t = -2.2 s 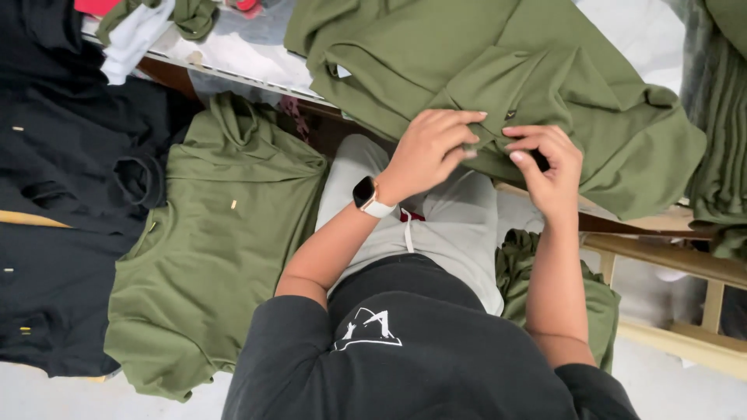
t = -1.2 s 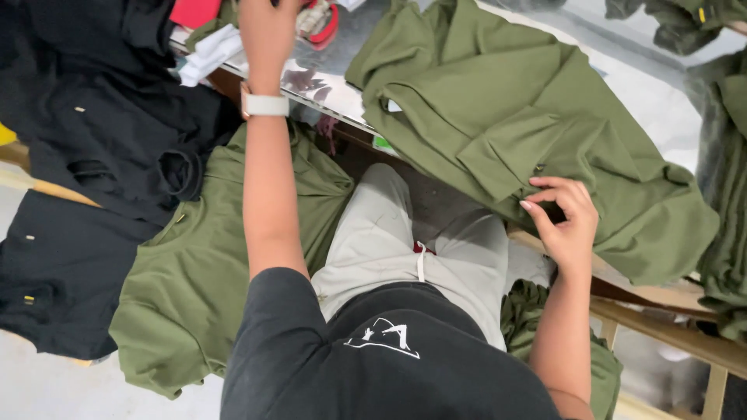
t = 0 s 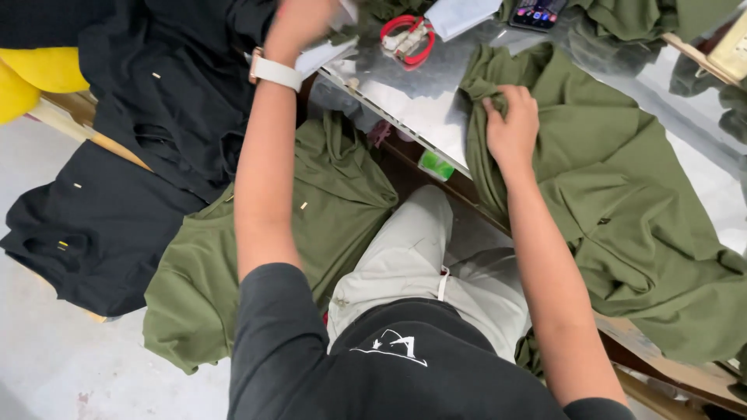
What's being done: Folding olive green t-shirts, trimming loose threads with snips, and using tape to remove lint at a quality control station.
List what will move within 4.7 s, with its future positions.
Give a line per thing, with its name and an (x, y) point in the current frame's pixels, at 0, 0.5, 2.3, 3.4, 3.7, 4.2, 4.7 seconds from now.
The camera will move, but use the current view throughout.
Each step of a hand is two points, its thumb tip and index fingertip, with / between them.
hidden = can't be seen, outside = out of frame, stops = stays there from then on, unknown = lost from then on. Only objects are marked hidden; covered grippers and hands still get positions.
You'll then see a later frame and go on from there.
olive green garment: (595, 198) (597, 196) (590, 175) (597, 194) stops
black thread snips: hidden hidden hidden (318, 24) (444, 163) (532, 285) (516, 265)
roll of masking tape: hidden hidden (317, 5) (329, 5) (494, 138) (588, 258) (538, 258)
right hand: (487, 102)/(491, 93) (482, 105)/(490, 98) (472, 104)/(481, 94) (494, 110)/(498, 86) (511, 197)/(508, 179) (592, 275)/(585, 262) (518, 283)/(513, 285)

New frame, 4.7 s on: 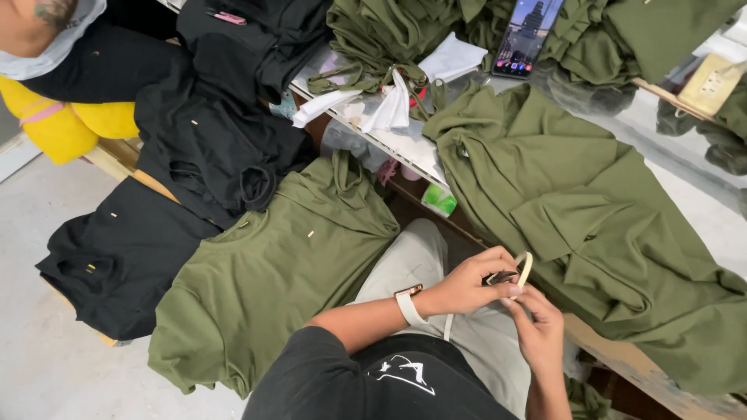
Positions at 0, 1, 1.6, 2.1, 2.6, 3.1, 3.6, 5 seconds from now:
black thread snips: (500, 278) (502, 294) (499, 290) (506, 298) (495, 311) (497, 315) (505, 319) (490, 307)
roll of masking tape: (523, 273) (534, 282) (532, 282) (542, 289) (512, 294) (497, 295) (508, 299) (501, 283)
left hand: (519, 288)/(516, 285) (514, 307)/(511, 296) (509, 299)/(508, 294) (520, 311)/(518, 302) (509, 321)/(514, 309) (505, 320)/(516, 316) (512, 323)/(522, 324) (486, 303)/(503, 308)
right hand: (505, 299)/(501, 301) (540, 303)/(543, 290) (539, 299)/(548, 281) (548, 301)/(566, 281) (524, 303)/(530, 301) (518, 305)/(515, 303) (538, 318)/(532, 311) (523, 302)/(517, 307)

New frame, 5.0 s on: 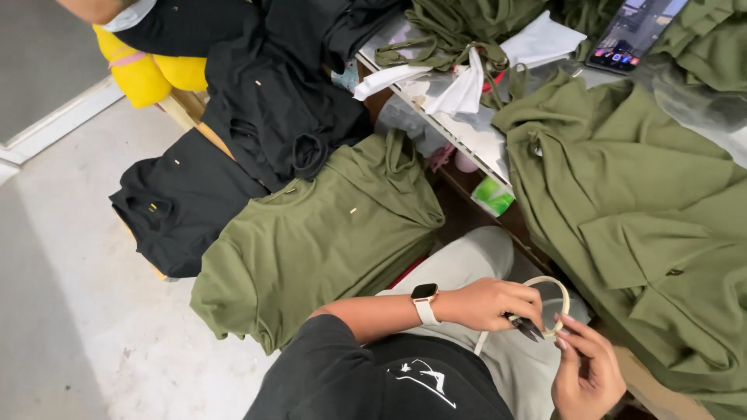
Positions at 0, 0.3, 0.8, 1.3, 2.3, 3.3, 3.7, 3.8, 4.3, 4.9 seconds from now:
black thread snips: (525, 327) (525, 329) (528, 321) (532, 326) (531, 323) (544, 210) (555, 306) (546, 351) (539, 359) (547, 342)
roll of masking tape: (544, 306) (544, 310) (542, 324) (520, 339) (517, 339) (548, 161) (518, 95) stops
left hand: (522, 322)/(541, 332) (515, 320)/(537, 332) (526, 336)/(535, 309) (528, 331)/(523, 312) (532, 330)/(517, 312) (527, 183)/(542, 195) (539, 266)/(574, 280) (535, 311)/(564, 336) (532, 318)/(551, 343) (544, 320)/(555, 338)
right hand: (567, 332)/(558, 336) (566, 335)/(558, 340) (561, 334)/(554, 334) (545, 339)/(543, 338) (544, 332)/(541, 333) (601, 345)/(591, 346) (573, 347)/(564, 355) (559, 345)/(544, 333) (537, 335)/(525, 319) (558, 343)/(529, 331)

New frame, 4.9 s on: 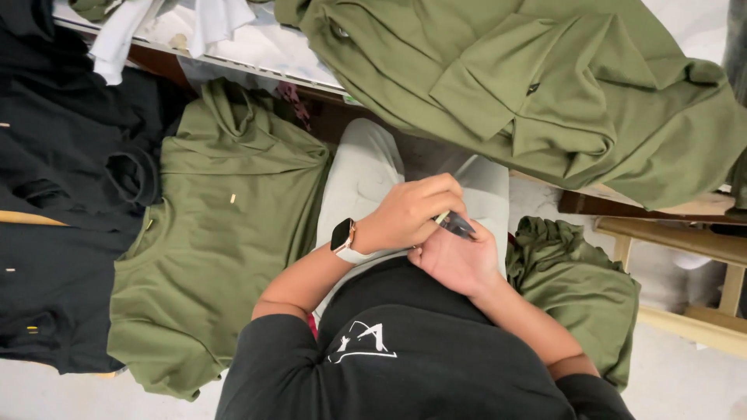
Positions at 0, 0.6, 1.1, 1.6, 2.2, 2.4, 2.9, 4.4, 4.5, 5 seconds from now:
olive green garment: (519, 82) (531, 80) (542, 80) (549, 78) (542, 73) (545, 70) (537, 71) (534, 69) (535, 69) (542, 70)
black thread snips: (456, 224) (502, 97) (513, 104) (510, 107) (511, 105) (486, 80) (517, 106) stops
left hand: (445, 204)/(461, 217) (510, 107)/(501, 104) (498, 116)/(500, 112) (506, 114)/(503, 113) (501, 113)/(491, 96) (501, 83)/(486, 89) (504, 118)/(498, 105) (493, 120)/(495, 107) (492, 120)/(495, 107) (498, 117)/(495, 104)
right hand: (467, 217)/(438, 222) (523, 122)/(534, 114) (517, 129)/(535, 115) (518, 131)/(533, 120) (514, 129)/(530, 122) (517, 125)/(527, 126) (519, 129)/(526, 127) (518, 127)/(517, 120) (518, 127)/(516, 120) (520, 129)/(524, 121)

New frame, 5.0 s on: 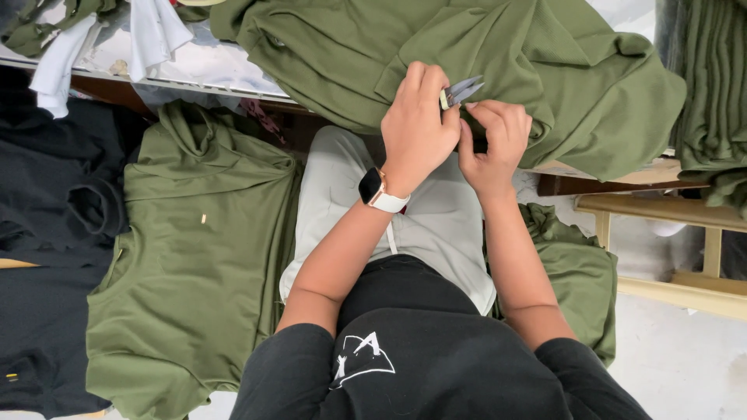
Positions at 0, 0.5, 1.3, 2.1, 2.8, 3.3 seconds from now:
olive green garment: (467, 58) (467, 59) (471, 56) (470, 48) (460, 29) (459, 48)
black thread snips: (460, 92) (465, 96) (450, 92) (415, 94) hidden hidden
left hand: (447, 109)/(441, 96) (441, 113)/(441, 99) (446, 102)/(434, 95) (422, 111)/(410, 86) outside (150, 3)/outside
right hand: (467, 117)/(470, 109) (475, 115)/(463, 112) (474, 108)/(473, 117) (458, 104)/(481, 90) (455, 98)/(481, 91) (459, 96)/(480, 92)

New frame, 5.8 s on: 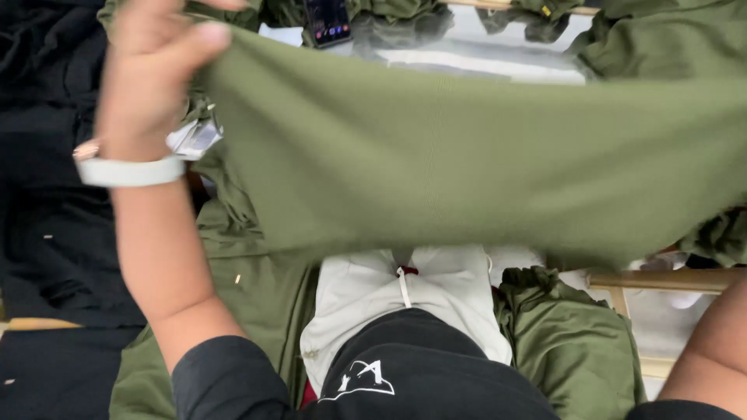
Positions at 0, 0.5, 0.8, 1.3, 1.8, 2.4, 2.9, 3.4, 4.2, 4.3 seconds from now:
olive green garment: (467, 157) (474, 179) (502, 307) (472, 284) (442, 279) (387, 214) (454, 120) (463, 99) (513, 77) (516, 63)
left hand: (224, 31)/(227, 9) (215, 137)/(207, 126) (282, 231)/(284, 219) (488, 218)/(501, 206) (427, 219)/(427, 205) (341, 182)/(329, 165) (359, 11)/(352, 6) (404, 85)/(405, 81) (428, 87)/(433, 60) (429, 56)/(435, 53)

